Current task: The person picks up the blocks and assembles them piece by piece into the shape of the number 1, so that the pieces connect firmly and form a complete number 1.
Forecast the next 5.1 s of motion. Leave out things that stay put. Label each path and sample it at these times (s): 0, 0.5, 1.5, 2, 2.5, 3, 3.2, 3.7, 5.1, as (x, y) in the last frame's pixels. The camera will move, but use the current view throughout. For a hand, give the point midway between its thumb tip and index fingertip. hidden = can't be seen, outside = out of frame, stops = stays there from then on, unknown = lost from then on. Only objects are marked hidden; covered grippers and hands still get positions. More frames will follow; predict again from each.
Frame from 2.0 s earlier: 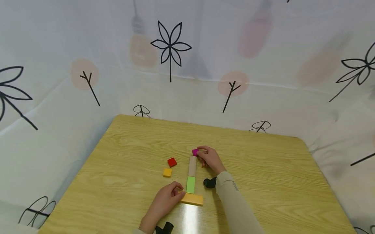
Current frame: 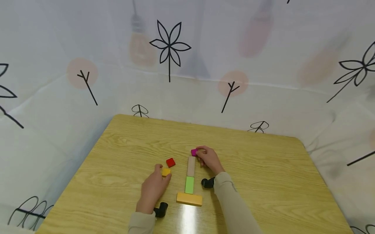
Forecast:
small yellow cube block: (166, 172) (168, 172) (167, 176) (167, 177) (167, 173) (171, 163) (173, 159) (180, 153) (188, 151)
left hand: (171, 171) (172, 175) (173, 178) (172, 178) (173, 175) (177, 164) (179, 161) (185, 154) (190, 152)

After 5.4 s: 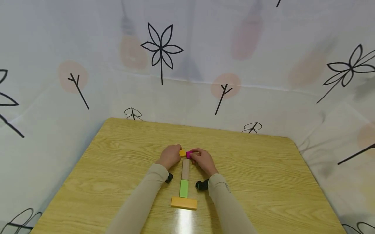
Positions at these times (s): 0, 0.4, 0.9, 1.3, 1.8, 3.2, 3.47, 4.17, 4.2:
left hand: (185, 154) (186, 155) (185, 156) (186, 157) (186, 157) (184, 156) (183, 155) (169, 160) (169, 160)

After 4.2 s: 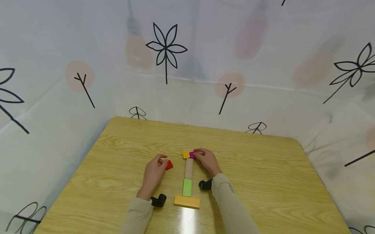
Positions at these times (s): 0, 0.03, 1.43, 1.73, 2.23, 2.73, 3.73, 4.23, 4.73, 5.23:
small red cube block: (169, 165) (169, 165) (168, 164) (168, 164) (168, 164) (169, 164) (174, 161) (177, 159) (179, 158) (179, 157)
left hand: (173, 159) (172, 159) (173, 161) (173, 162) (173, 163) (174, 164) (180, 162) (182, 161) (184, 159) (185, 158)

